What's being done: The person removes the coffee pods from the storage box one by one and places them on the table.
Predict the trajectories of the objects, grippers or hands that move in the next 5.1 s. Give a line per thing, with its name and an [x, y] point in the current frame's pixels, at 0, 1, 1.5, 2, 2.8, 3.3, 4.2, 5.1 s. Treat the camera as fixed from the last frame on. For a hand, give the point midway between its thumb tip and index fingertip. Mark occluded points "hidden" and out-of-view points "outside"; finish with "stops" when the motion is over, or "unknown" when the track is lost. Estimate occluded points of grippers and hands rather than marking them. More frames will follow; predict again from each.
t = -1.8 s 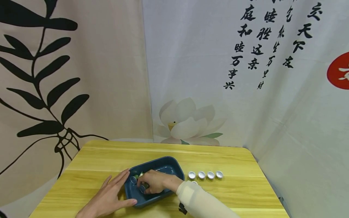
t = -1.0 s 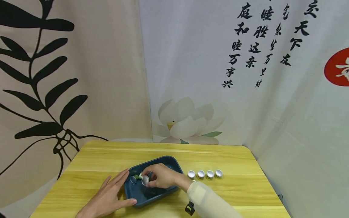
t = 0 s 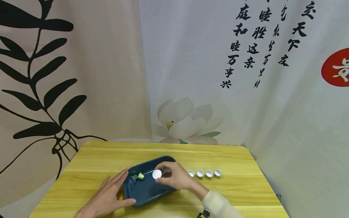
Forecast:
green coffee pod with white top: [157, 174] [178, 176] [191, 175] [202, 176] [204, 178] [203, 180] stops
right hand: [152, 175] [172, 177] [186, 176] [197, 177] [199, 179] [198, 181] [198, 184] [198, 185]

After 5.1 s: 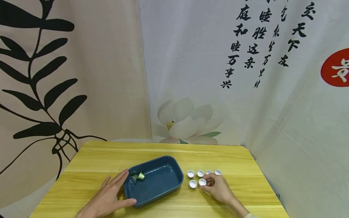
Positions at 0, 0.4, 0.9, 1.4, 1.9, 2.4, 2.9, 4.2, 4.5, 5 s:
right hand: [198, 184] [199, 184] [201, 186] [200, 177] [188, 173] [174, 171] [159, 170] [139, 174] [137, 176] [137, 181]

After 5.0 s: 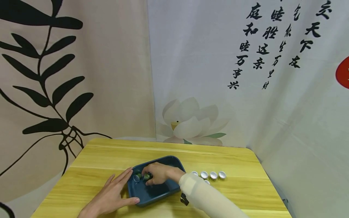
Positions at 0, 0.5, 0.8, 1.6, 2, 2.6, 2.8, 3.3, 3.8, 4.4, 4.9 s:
green coffee pod with white top: [147, 176] [148, 179] [150, 180] [155, 177] [160, 175] [170, 175] [176, 175] [191, 176] [206, 176] [218, 179] [218, 182]
right hand: [141, 180] [144, 183] [146, 184] [150, 178] [154, 176] [165, 176] [171, 177] [185, 178] [201, 178] [212, 179] [213, 184]

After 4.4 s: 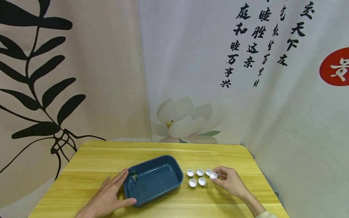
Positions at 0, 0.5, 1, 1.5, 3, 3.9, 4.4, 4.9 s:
right hand: [207, 176] [208, 181] [207, 183] [207, 183] [215, 177] [194, 166] [181, 164] [167, 166]

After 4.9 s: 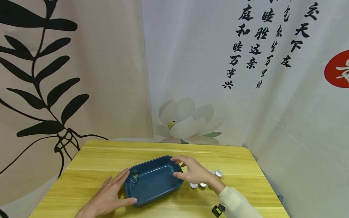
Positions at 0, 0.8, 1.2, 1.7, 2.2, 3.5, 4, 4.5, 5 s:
green coffee pod with white top: [135, 178] [135, 178] [135, 178] [135, 178] [135, 178] [139, 188] [145, 181] [152, 177] [160, 174]
right hand: [168, 166] [151, 171] [145, 173] [136, 178] [132, 182] [134, 190] [139, 183] [147, 178] [155, 175]

